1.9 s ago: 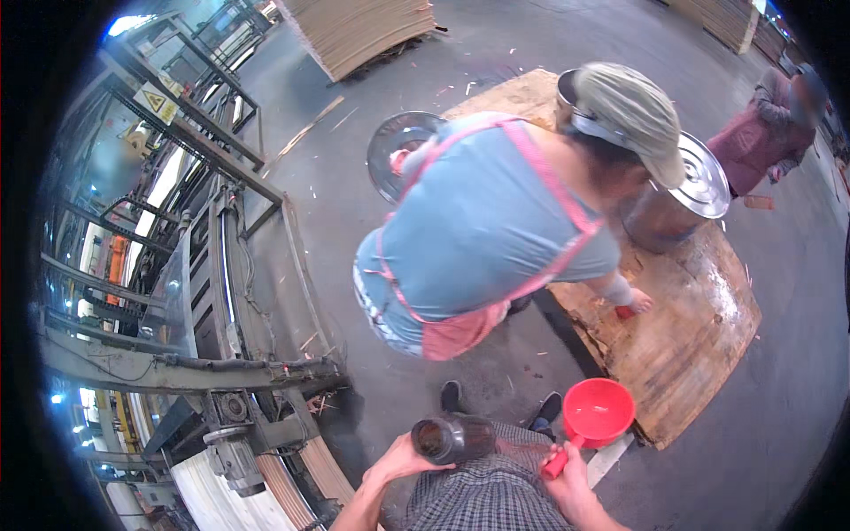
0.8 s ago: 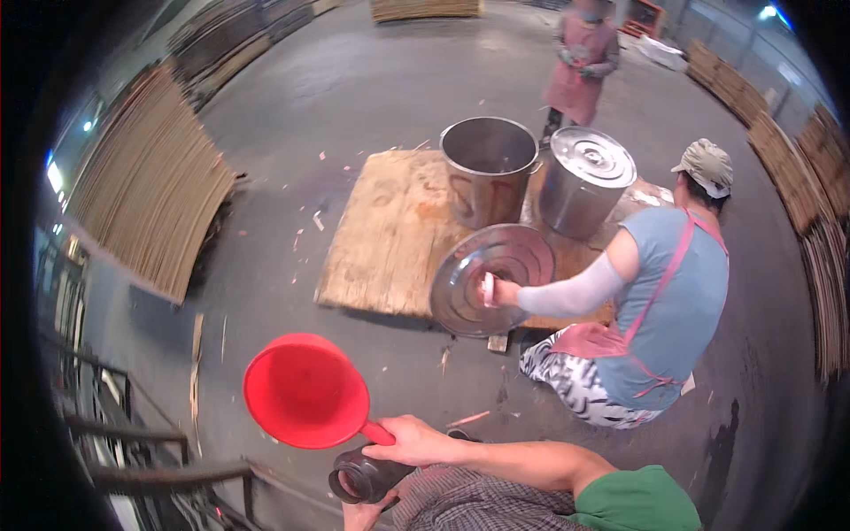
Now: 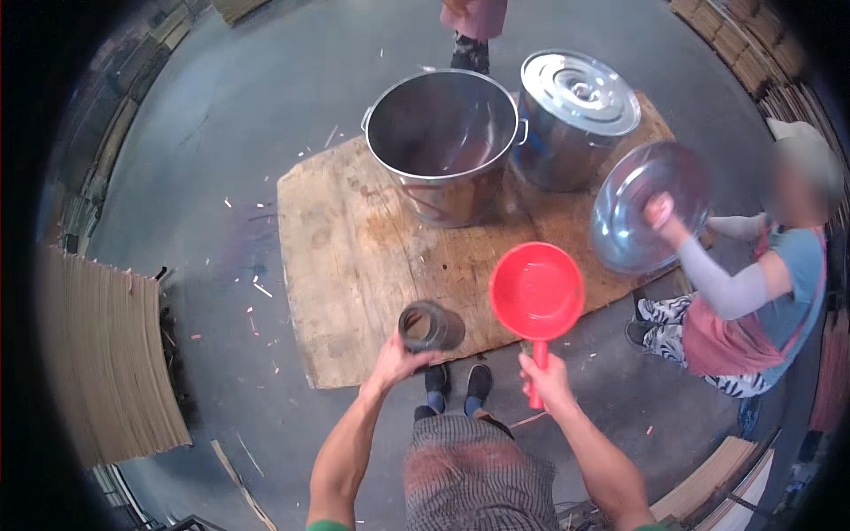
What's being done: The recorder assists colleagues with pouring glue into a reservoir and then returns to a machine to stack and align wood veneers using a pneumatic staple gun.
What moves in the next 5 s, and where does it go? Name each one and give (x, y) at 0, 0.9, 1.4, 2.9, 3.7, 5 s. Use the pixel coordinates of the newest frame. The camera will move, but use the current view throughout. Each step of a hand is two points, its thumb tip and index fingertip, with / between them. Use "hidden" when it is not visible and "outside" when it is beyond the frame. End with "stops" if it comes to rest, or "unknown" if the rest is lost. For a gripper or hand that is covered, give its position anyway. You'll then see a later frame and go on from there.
red plastic ladle: (537, 295) (504, 146) (443, 153) (430, 104) (478, 218) (475, 248)
dark translucent bottle: (432, 327) (438, 258) stops
left hand: (436, 357)/(416, 316) (438, 293)/(418, 261) (381, 399)/(363, 392) (385, 481)/(387, 479) (362, 513)/(358, 511) (422, 379)/(414, 373)
right hand: (520, 358)/(525, 366) (508, 221)/(516, 201) (461, 154)/(466, 155) (461, 148)/(465, 147) (499, 290)/(504, 287) (480, 301)/(482, 299)

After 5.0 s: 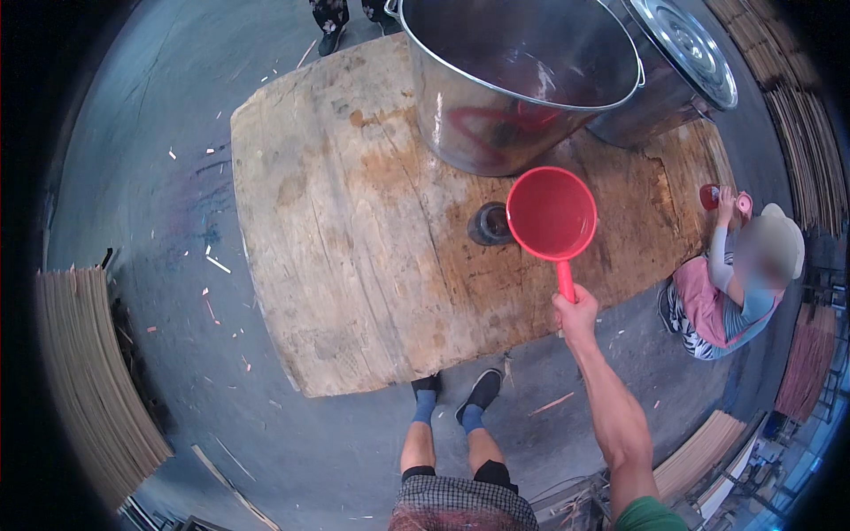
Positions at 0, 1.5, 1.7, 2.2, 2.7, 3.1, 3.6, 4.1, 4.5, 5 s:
right hand: (556, 295)/(558, 291) (568, 291)/(569, 285) (570, 290)/(571, 286) (572, 290)/(573, 284) (571, 289)/(571, 283) (569, 288)/(570, 280) (570, 286)/(574, 276) stops

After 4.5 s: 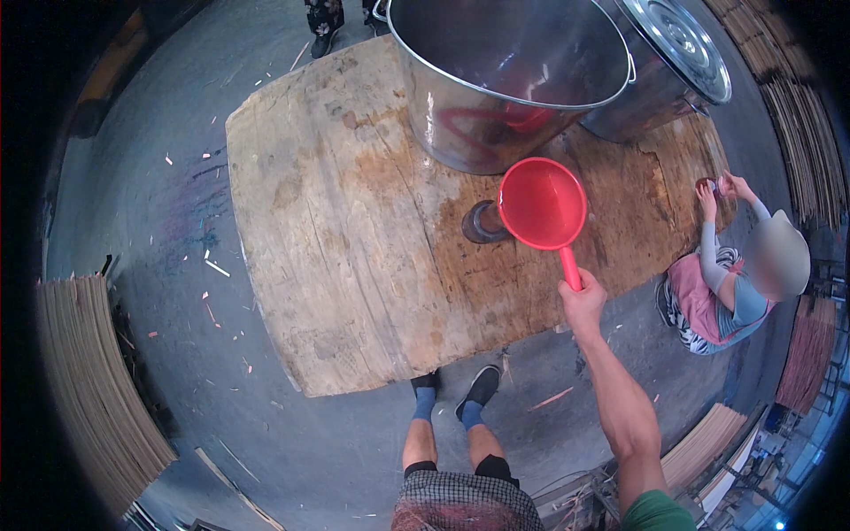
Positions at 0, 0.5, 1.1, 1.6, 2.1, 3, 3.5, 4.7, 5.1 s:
red plastic ladle: (542, 206) (544, 205) (540, 206) (551, 209) (541, 204) (624, 7) (541, 2) (290, 82) (290, 82)
green and black bottle lid: hidden hidden hidden hidden hidden hidden hidden (287, 454) (414, 242)
left hand: outside outside outside (408, 504)/(401, 497) (441, 359)/(431, 347) (383, 464)/(373, 459) outside/(374, 529) (275, 435)/(277, 432) (436, 254)/(416, 223)
right hand: (565, 282)/(569, 272) (567, 280)/(571, 271) (564, 278)/(571, 267) (578, 282)/(586, 270) (565, 279)/(574, 265) (679, 123)/(679, 125) (573, 60)/(588, 52) outside (506, 290)/(531, 270)

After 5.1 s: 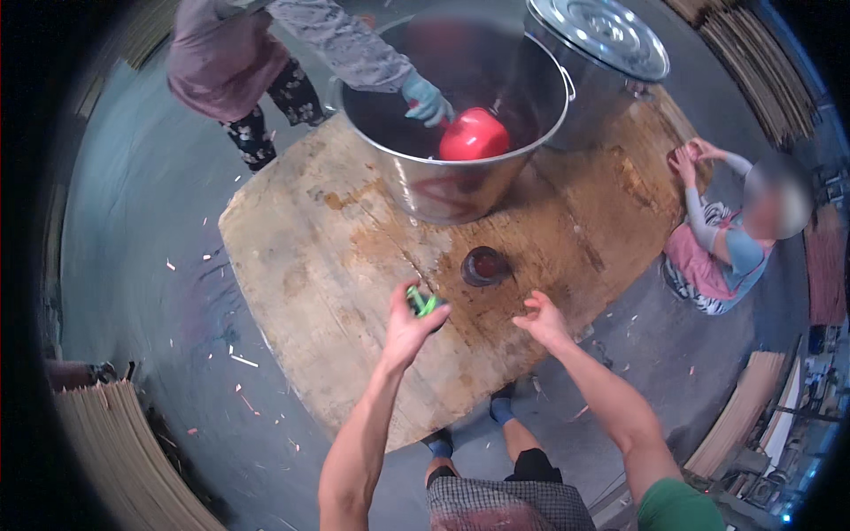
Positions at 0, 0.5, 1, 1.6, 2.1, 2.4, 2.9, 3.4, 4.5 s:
dark translucent bottle: (485, 267) (490, 260) (504, 265) (670, 423) hidden hidden hidden (845, 329) (839, 324)
green and black bottle lid: (424, 303) (481, 264) (496, 270) (665, 411) hidden hidden hidden (845, 327) (843, 322)
left hand: (445, 309)/(421, 285) (497, 268)/(478, 247) (508, 280)/(496, 252) (654, 427)/(692, 376) unknown
right hand: (516, 320)/(534, 295) (475, 286)/(497, 249) (488, 290)/(510, 258) (603, 421)/(662, 373) unknown

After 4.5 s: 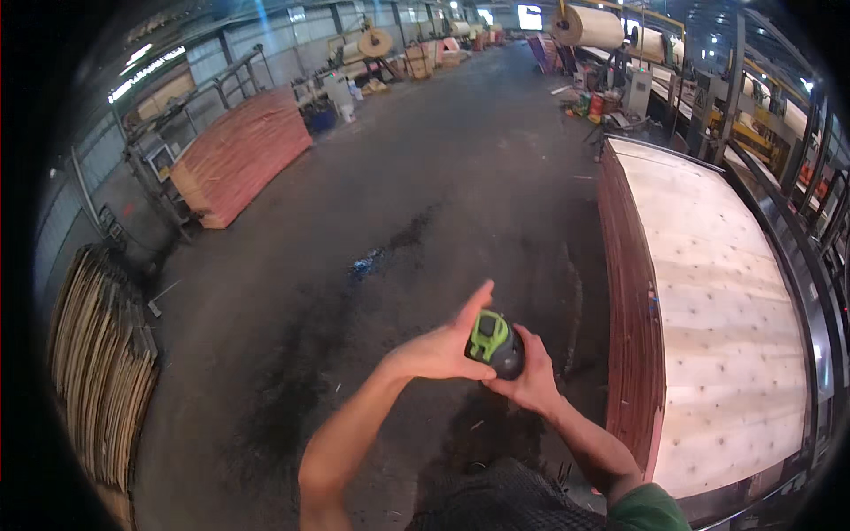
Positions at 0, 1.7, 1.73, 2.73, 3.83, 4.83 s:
dark translucent bottle: (502, 353) (539, 89) (542, 91) (579, 74) (597, 89) (597, 89)
green and black bottle lid: (487, 333) (540, 82) (544, 84) (580, 69) (599, 86) (600, 85)
yellow and pink work glove: hidden hidden hidden (567, 115) (567, 115) (566, 96)
yellow and pink work glove: hidden hidden hidden (569, 116) (569, 116) (568, 98)
left hand: (493, 373)/(488, 281) (534, 93)/(539, 92) (535, 97)/(539, 97) (543, 96)/(542, 101) (543, 103)/(541, 104) (564, 96)/(564, 96)
right hand: (489, 379)/(519, 326) (539, 99)/(554, 96) (542, 100)/(557, 98) (580, 79)/(588, 78) (599, 93)/(604, 92) (569, 91)/(570, 94)

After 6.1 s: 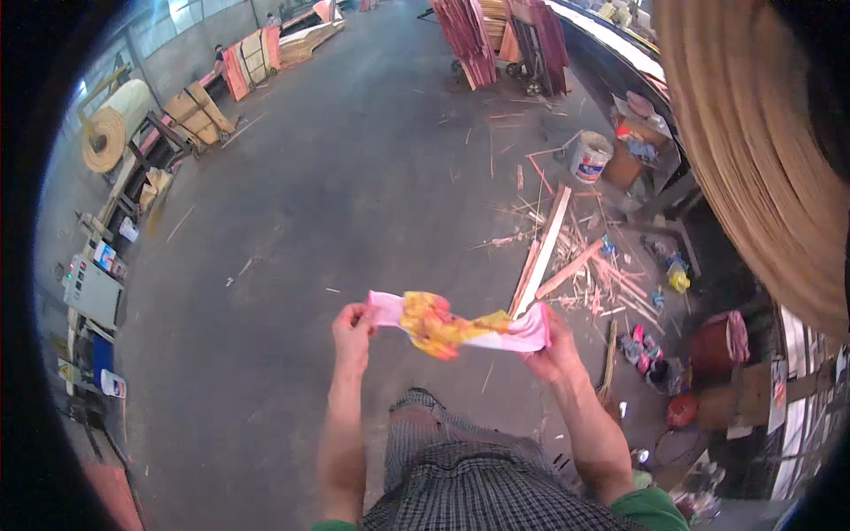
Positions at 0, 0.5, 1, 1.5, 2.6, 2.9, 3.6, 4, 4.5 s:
yellow and pink work glove: (414, 315) (384, 120) (510, 93) (538, 61) (612, 53) (625, 52) (647, 57) stops
yellow and pink work glove: (497, 331) (510, 130) (514, 99) (549, 75) (617, 57) (637, 57) (656, 64) (657, 68) (638, 57)
left hand: (372, 308)/(372, 309) (413, 123)/(412, 126) (512, 85)/(505, 96) (547, 68)/(545, 69) (614, 56)/(613, 56) (628, 54)/(627, 54) (647, 58)/(646, 57) stops
right hand: (545, 303)/(535, 304) (518, 118)/(513, 119) (514, 87)/(512, 87) (544, 76)/(542, 79) (621, 55)/(617, 55) (639, 54)/(639, 55) (662, 66)/(661, 67) (664, 68)/(666, 74) (646, 56)/(641, 60)

